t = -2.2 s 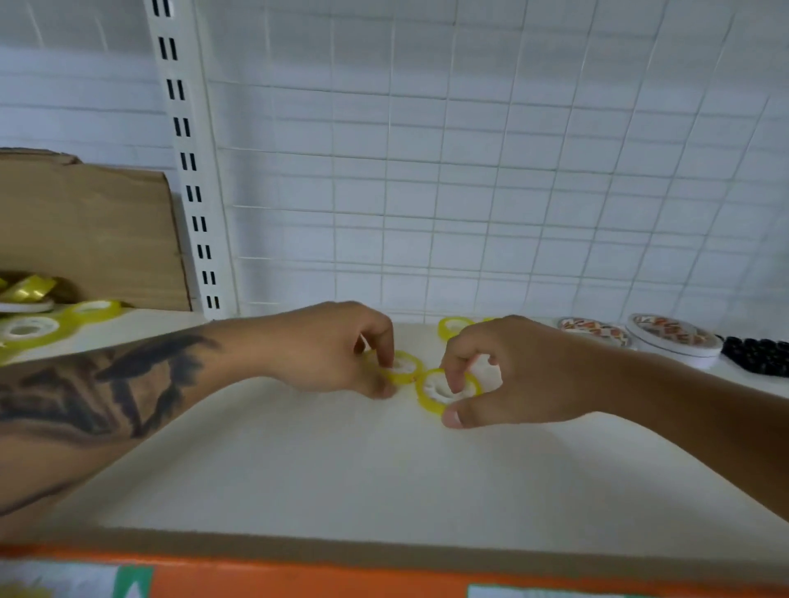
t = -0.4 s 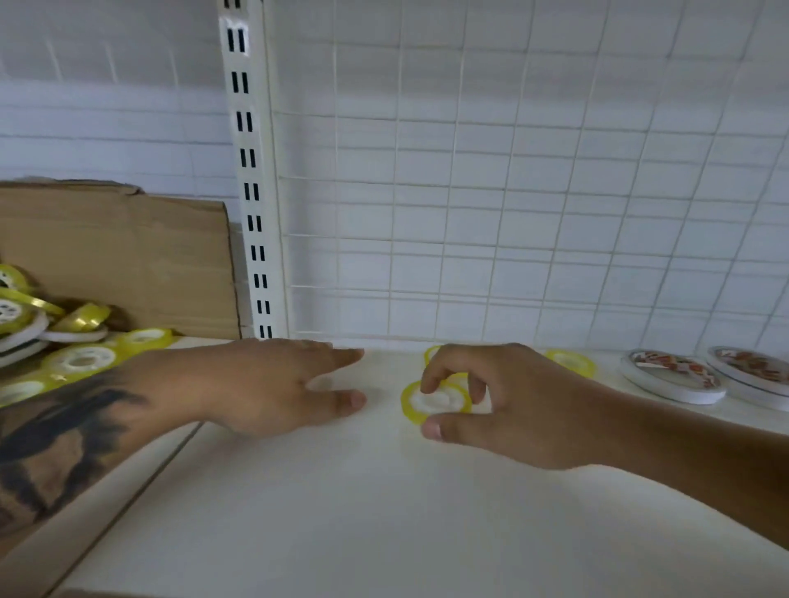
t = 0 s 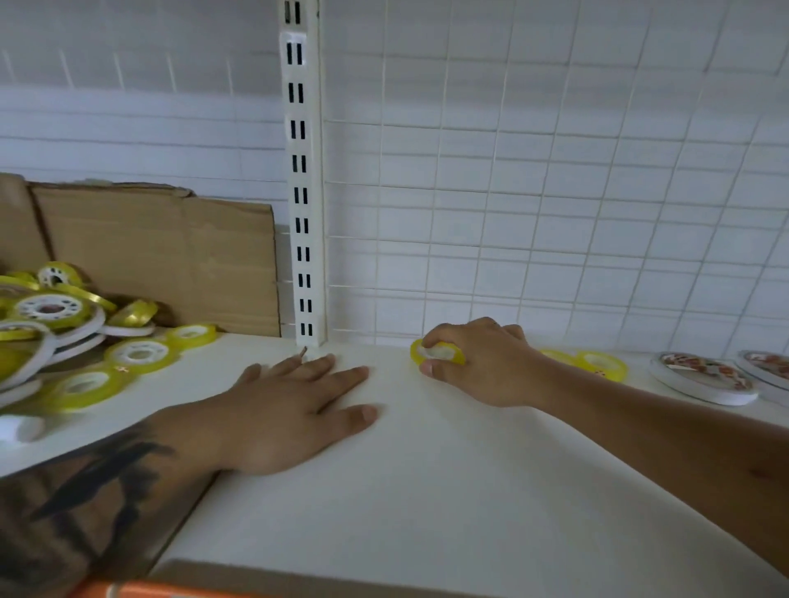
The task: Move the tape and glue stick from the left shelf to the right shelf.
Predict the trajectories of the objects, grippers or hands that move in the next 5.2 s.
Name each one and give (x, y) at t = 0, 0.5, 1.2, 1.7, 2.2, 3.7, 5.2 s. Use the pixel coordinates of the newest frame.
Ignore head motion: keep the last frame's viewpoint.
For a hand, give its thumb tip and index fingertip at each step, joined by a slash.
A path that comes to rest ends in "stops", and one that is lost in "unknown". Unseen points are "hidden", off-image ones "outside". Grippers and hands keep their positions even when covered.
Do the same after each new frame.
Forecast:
yellow tape roll with spoked core: (436, 354) hidden hidden hidden hidden hidden (530, 369)
yellow tape roll with spoked core: hidden hidden outside outside outside (693, 390) (502, 351)
white double-sided tape roll: hidden hidden hidden outside (5, 323) (739, 495) (699, 459)
left hand: (376, 409)/(373, 364) (358, 394)/(351, 359) outside outside outside (683, 421)/(652, 399) (498, 365)/(485, 357)
right hand: (422, 359)/(424, 344) (380, 392)/(374, 363) (32, 357)/(41, 329) (28, 376)/(1, 363) (47, 341)/(65, 319) (774, 524)/(735, 493) (670, 517)/(584, 431)

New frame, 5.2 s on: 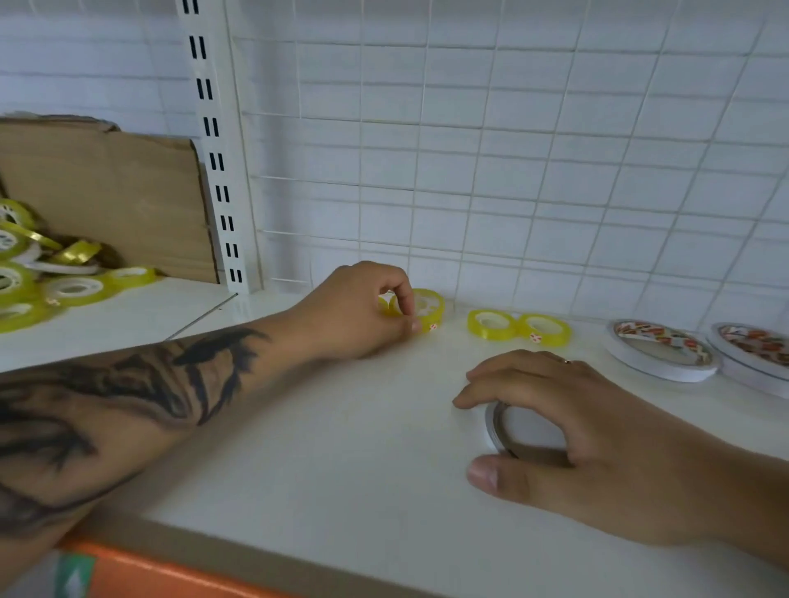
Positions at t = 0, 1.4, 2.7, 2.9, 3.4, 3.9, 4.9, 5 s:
white double-sided tape roll: (533, 429) (556, 446) (771, 338) stops
small yellow tape roll: (16, 316) hidden hidden hidden hidden hidden (22, 333) (24, 342)
left hand: (421, 321)/(409, 312) (491, 355)/(481, 301) (574, 501)/(564, 388) (570, 499)/(561, 385) (498, 442)/(497, 358) (16, 404)/(124, 340) outside outside
right hand: (488, 490)/(451, 392) (622, 572)/(542, 393) (770, 360)/outside (772, 364)/outside (705, 371)/(686, 296) (254, 425)/(255, 334) outside outside/(2, 357)

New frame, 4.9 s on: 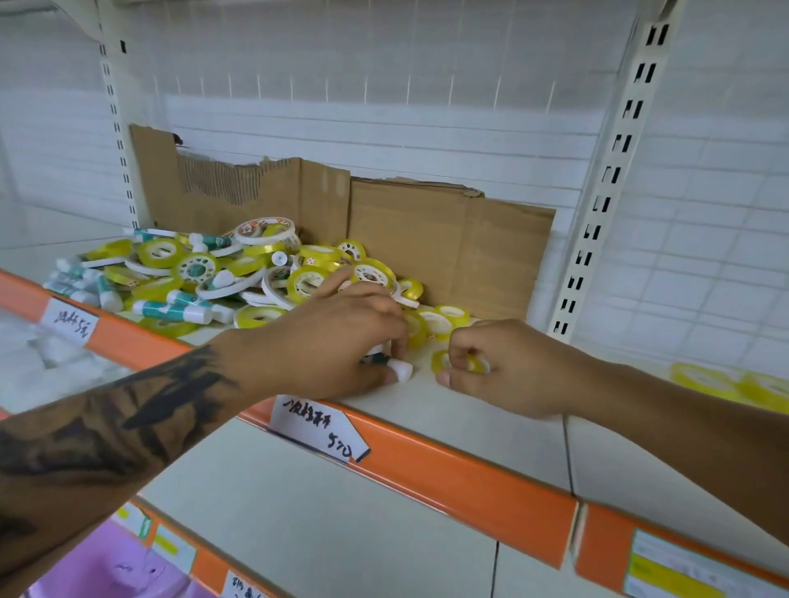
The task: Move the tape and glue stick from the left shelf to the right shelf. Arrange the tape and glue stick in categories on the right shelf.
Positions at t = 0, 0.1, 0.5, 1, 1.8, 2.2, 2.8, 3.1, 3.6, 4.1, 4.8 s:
green and white glue stick: (387, 363) (401, 368) (527, 383) outside outside outside outside outside outside outside outside
small yellow tape roll: (460, 364) (474, 373) (615, 426) outside outside stops
left hand: (405, 370)/(400, 354) (418, 374)/(412, 360) (572, 398)/(552, 379) outside outside outside outside outside outside outside outside
right hand: (436, 376)/(467, 375) (454, 388)/(484, 386) (632, 459)/(650, 430) outside outside outside outside outside outside outside outside

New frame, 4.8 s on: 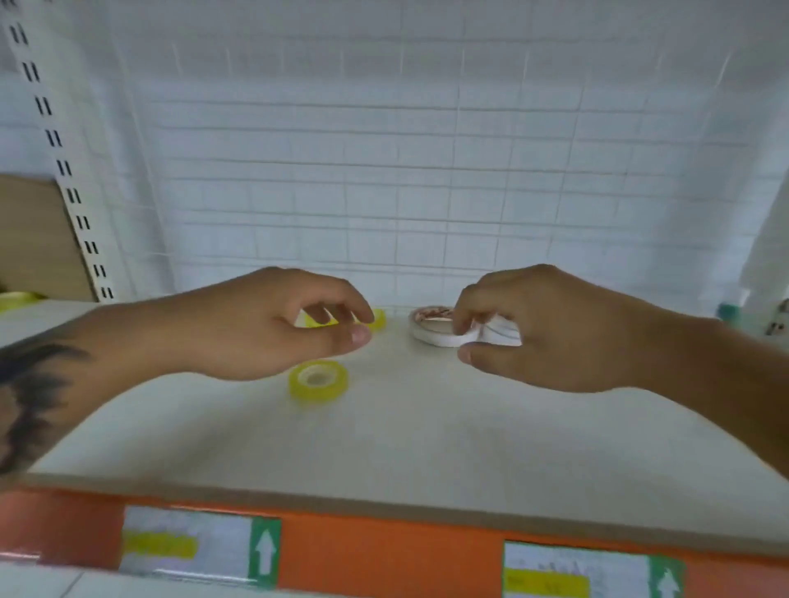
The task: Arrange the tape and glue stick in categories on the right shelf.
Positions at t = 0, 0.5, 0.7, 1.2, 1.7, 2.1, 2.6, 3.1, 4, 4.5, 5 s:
small yellow tape roll: (318, 381) (324, 385) (320, 349) (326, 313) (362, 311) (362, 312) (359, 311) hidden hidden hidden (364, 312)
left hand: (376, 336)/(383, 323) (310, 402)/(332, 361) (311, 366)/(330, 311) (296, 338)/(312, 262) (266, 374)/(306, 338) (263, 377)/(309, 341) (266, 381)/(296, 353) (11, 387)/(69, 355) outside outside (9, 343)/(39, 281)
right hand: (456, 349)/(458, 336) (327, 349)/(327, 345) (323, 332)/(316, 321) (320, 333)/(319, 321) (354, 313)/(365, 311) (354, 318)/(367, 315) (347, 325)/(362, 309) (167, 375)/(155, 300) outside outside (37, 367)/(84, 354)

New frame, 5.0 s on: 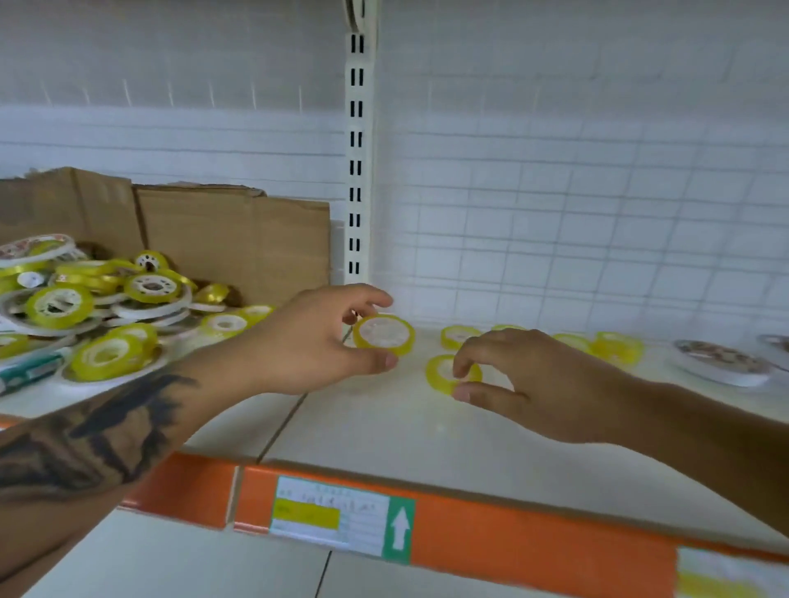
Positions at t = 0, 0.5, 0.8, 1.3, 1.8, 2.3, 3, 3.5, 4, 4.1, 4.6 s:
yellow tape roll with spoked core: (383, 334) (547, 356) (534, 335) (480, 327) (475, 333) (476, 332) (479, 336) (492, 336) stops
small yellow tape roll: (452, 374) (634, 407) (626, 403) (602, 391) (596, 394) (588, 381) (582, 338) (591, 340) stops
left hand: (396, 361)/(395, 302) (552, 380)/(549, 328) (540, 362)/(535, 312) (495, 343)/(482, 310) (491, 346)/(475, 314) (492, 346)/(479, 318) (504, 354)/(482, 317) (497, 335)/(456, 281) (268, 383)/(245, 324) (208, 387)/(197, 330) (100, 381)/(131, 337)
right hand: (454, 389)/(454, 376) (604, 425)/(611, 404) (591, 404)/(585, 383) (587, 426)/(566, 393) (590, 425)/(564, 393) (585, 404)/(575, 375) (577, 343)/(574, 327) (577, 350)/(559, 311) (378, 369)/(358, 315) (338, 371)/(325, 315) (165, 339)/(153, 313)

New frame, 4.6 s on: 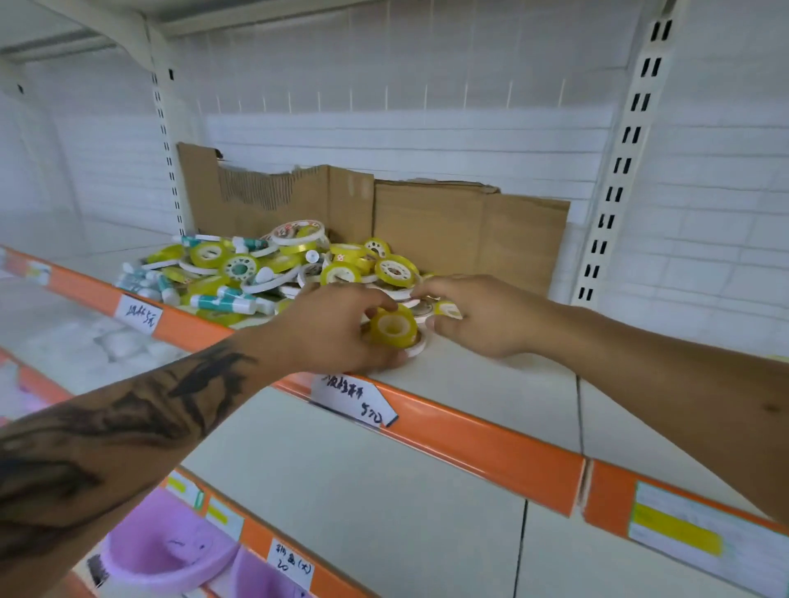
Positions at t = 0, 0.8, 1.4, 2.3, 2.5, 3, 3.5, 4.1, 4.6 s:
small yellow tape roll: (393, 327) (334, 308) (448, 309) outside outside outside outside hidden hidden
small yellow tape roll: hidden (385, 332) (524, 324) outside outside outside outside outside outside
left hand: (413, 351)/(401, 315) (342, 320)/(344, 290) (465, 329)/(451, 303) outside outside outside outside outside outside
right hand: (427, 320)/(411, 296) (381, 331)/(387, 319) (523, 319)/(528, 309) outside outside outside outside outside outside

